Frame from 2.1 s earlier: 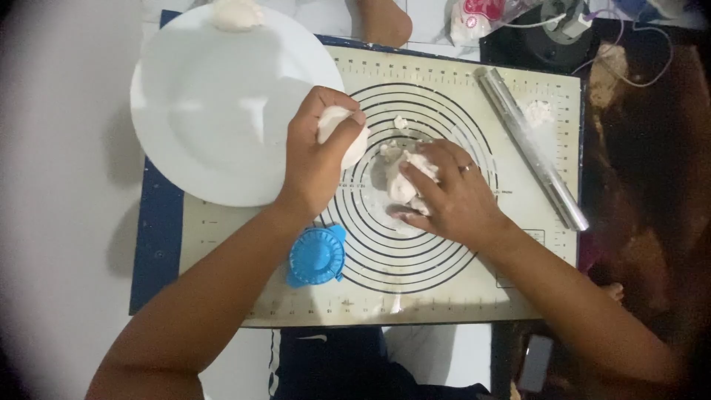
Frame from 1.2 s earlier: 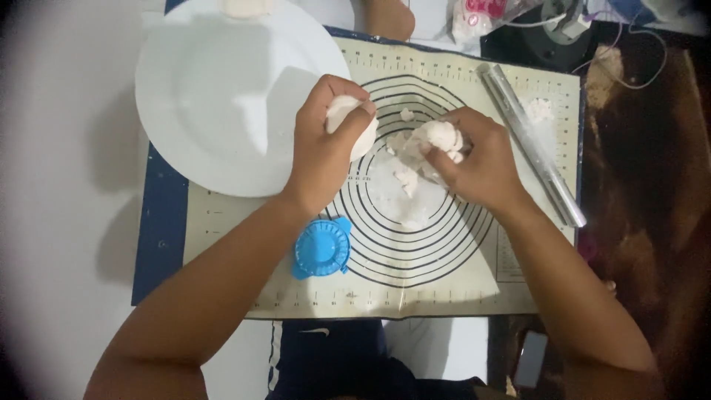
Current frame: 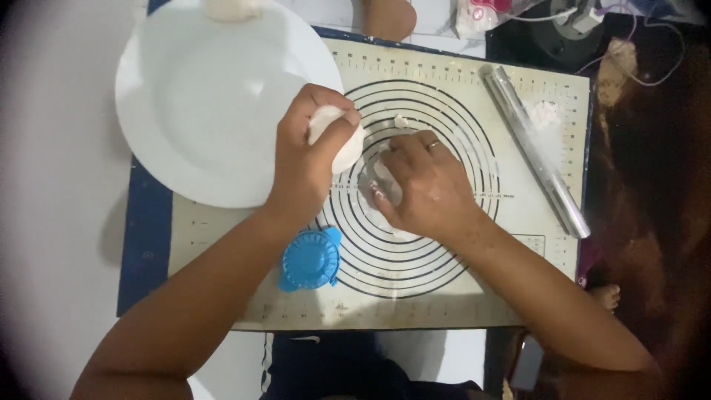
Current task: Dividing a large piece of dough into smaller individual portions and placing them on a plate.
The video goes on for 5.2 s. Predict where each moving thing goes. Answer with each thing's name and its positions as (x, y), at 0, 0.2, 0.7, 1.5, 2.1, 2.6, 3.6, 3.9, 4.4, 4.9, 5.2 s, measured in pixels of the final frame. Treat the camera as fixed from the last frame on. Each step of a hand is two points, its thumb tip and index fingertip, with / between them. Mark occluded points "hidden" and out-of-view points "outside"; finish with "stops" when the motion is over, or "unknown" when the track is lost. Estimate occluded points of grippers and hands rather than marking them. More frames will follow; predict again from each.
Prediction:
smooth dough ball: (337, 138) (340, 137) (336, 133) (337, 142) (361, 129) (340, 109) (334, 142) (334, 147) (325, 117) (314, 114) (318, 121)
rough crumbly dough lump: (400, 180) (392, 177) (395, 176) (406, 194) (424, 190) (418, 199) (408, 200) (402, 197) (408, 205) (408, 205) (409, 228)
left hand: (354, 110)/(349, 107) (359, 115)/(355, 112) (356, 109)/(352, 107) (348, 110)/(344, 109) (363, 132)/(348, 71) (309, 79)/(363, 81) (367, 120)/(361, 121) (367, 131)/(362, 136) (324, 96)/(336, 89) (301, 82)/(322, 68) (309, 87)/(332, 75)
right hand: (366, 188)/(378, 158) (367, 181)/(374, 162) (355, 168)/(376, 159) (377, 146)/(398, 161) (437, 219)/(436, 158) (409, 247)/(398, 172) (403, 237)/(380, 179) (390, 223)/(379, 180) (428, 152)/(408, 115) (378, 163)/(367, 138) (340, 205)/(347, 165)

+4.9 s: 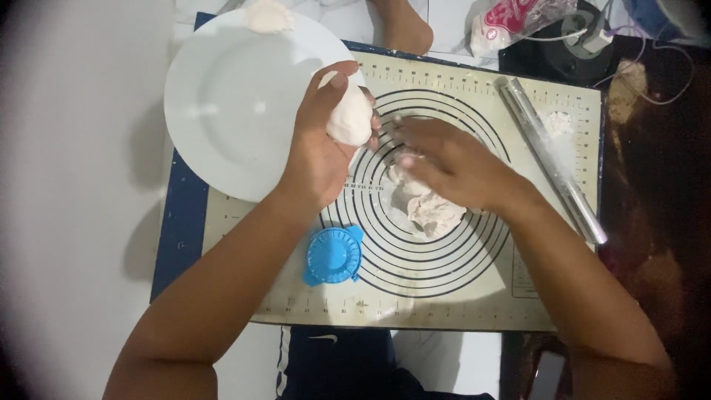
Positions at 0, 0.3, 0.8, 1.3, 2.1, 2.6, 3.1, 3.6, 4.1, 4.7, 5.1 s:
smooth dough ball: (347, 110) (350, 116) (356, 120) (346, 120) (351, 125) (347, 122) (349, 122) (350, 127) (343, 122) (339, 116) (345, 120)
rough crumbly dough lump: (428, 201) (429, 223) (419, 205) (422, 203) (441, 183) (457, 141) (447, 181) (433, 190) (431, 189) (436, 179) (473, 160)
left hand: (339, 79)/(355, 70) (347, 82)/(364, 76) (353, 89)/(371, 83) (330, 78)/(358, 82) (342, 85)/(362, 91) (339, 85)/(357, 89) (341, 82)/(360, 91) (341, 84)/(362, 92) (329, 80)/(355, 89) (326, 74)/(351, 84) (335, 82)/(352, 90)
right hand: (402, 157)/(390, 139) (364, 199)/(371, 163) (417, 264)/(383, 189) (404, 226)/(389, 191) (433, 190)/(412, 171) (468, 139)/(457, 105) (437, 224)/(442, 160) (418, 221)/(410, 176) (408, 203)/(420, 168) (411, 183)/(430, 162) (461, 145)/(455, 149)

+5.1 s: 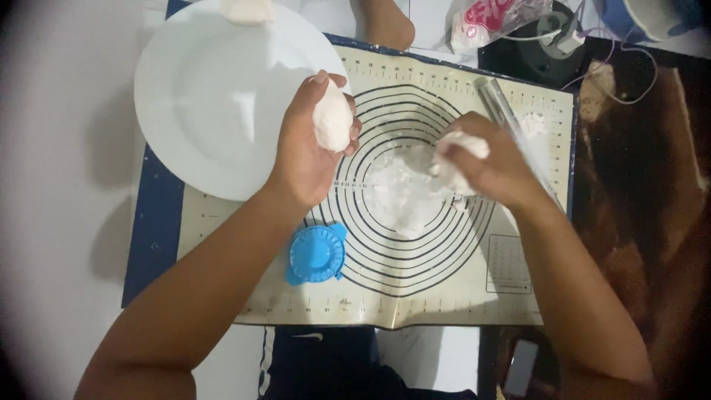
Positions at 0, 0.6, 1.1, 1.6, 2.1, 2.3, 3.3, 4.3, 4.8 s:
smooth dough ball: (332, 118) (340, 118) (340, 122) (347, 125) (345, 120) (340, 118) (350, 125) (352, 124) (347, 121)
rough crumbly dough lump: (458, 159) (432, 166) (419, 180) (405, 180) (395, 172) (386, 173) (429, 159) (392, 186) (387, 181)
left hand: (322, 78)/(339, 86) (333, 82)/(349, 87) (335, 84)/(349, 89) (341, 87)/(361, 91) (339, 81)/(355, 87) (335, 77)/(350, 83) (347, 87)/(359, 89) stops
right hand: (446, 144)/(441, 147) (427, 192)/(450, 139) (424, 218)/(396, 160) (385, 197)/(395, 168) (376, 182)/(397, 156) (368, 176)/(397, 151) (434, 193)/(432, 148) (376, 201)/(371, 158) (371, 188)/(374, 162)

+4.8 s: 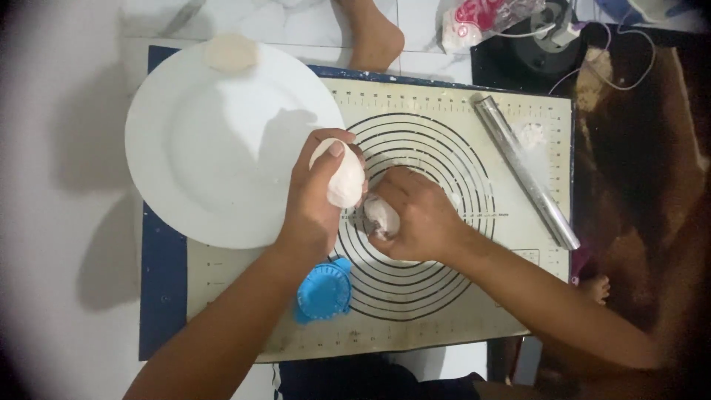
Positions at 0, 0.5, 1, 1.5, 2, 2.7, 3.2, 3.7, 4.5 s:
smooth dough ball: (340, 174) (351, 174) (363, 157) (363, 169) (362, 176) (361, 172) (363, 173) (360, 175) (357, 173)
rough crumbly dough lump: (384, 217) (414, 205) (449, 194) (428, 215) (411, 205) (414, 202) (412, 199) (409, 201) (419, 205)
left hand: (342, 144)/(352, 139) (363, 153)/(353, 134) (363, 165)/(354, 122) (360, 149)/(365, 131) (352, 153)/(372, 141) (350, 146)/(367, 133) (362, 143)/(375, 131) (356, 154)/(369, 134) (352, 148)/(363, 136)
right hand: (370, 225)/(371, 199) (405, 200)/(407, 179) (441, 214)/(455, 174) (400, 219)/(406, 203) (385, 201)/(402, 194) (386, 173)/(412, 183) (391, 169)/(416, 175) (393, 196)/(409, 168) (418, 228)/(418, 180)

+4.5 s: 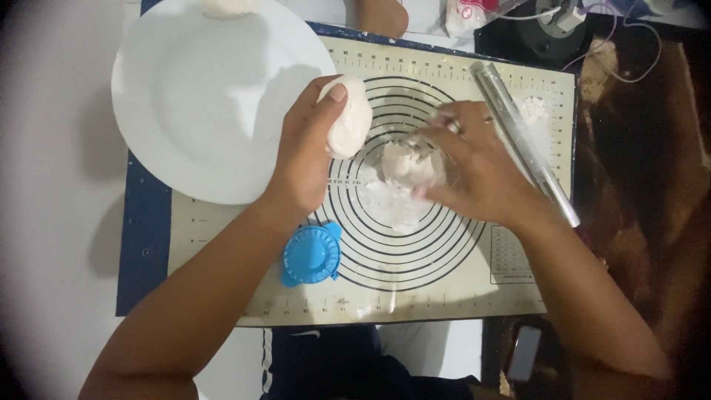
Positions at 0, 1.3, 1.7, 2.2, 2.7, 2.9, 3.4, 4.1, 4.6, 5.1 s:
rough crumbly dough lump: (412, 163) (412, 184) (416, 177) (417, 176) (464, 129) (440, 147) (419, 189) (421, 183) (441, 140) (404, 163)
left hand: (340, 81)/(355, 83) (337, 77)/(354, 86) (335, 76)/(351, 83) (331, 77)/(351, 85) (329, 90)/(351, 93) (332, 92)/(353, 97) (335, 88)/(353, 92) (335, 86)/(354, 90) (334, 96)/(357, 102) (333, 93)/(356, 90)
right hand: (411, 187)/(412, 137) (388, 207)/(411, 166) (397, 187)/(414, 163) (403, 170)/(416, 163) (473, 122)/(469, 109) (456, 176)/(453, 131) (418, 237)/(410, 150) (392, 202)/(407, 174) (461, 93)/(434, 105) (382, 200)/(395, 125)

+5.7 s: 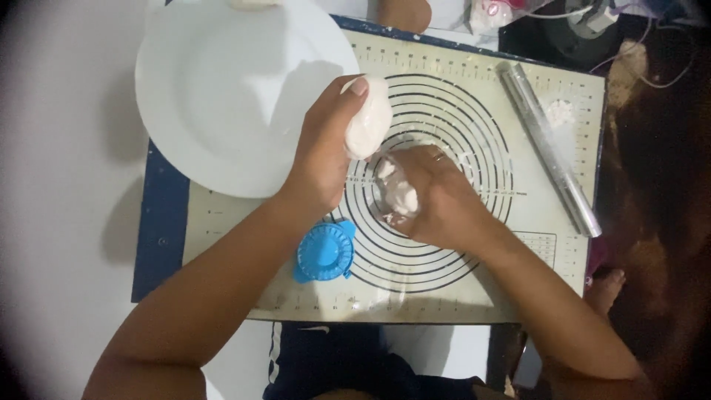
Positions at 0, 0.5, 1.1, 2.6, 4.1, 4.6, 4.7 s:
smooth dough ball: (367, 117) (363, 113) (372, 126) (400, 123) (402, 106) (401, 122) (398, 126)
rough crumbly dough lump: (401, 192) (403, 196) (468, 151) (457, 159) (478, 152) stops
left hand: (359, 85)/(377, 90) (354, 76)/(372, 81) (370, 102)/(384, 93) (412, 141)/(402, 96) (375, 98)/(388, 75) (384, 92)/(414, 89) (379, 101)/(411, 103)
right hand: (374, 210)/(377, 156) (379, 198)/(392, 180) (509, 144)/(478, 99) (438, 169)/(455, 134) (483, 149)/(481, 115) stops

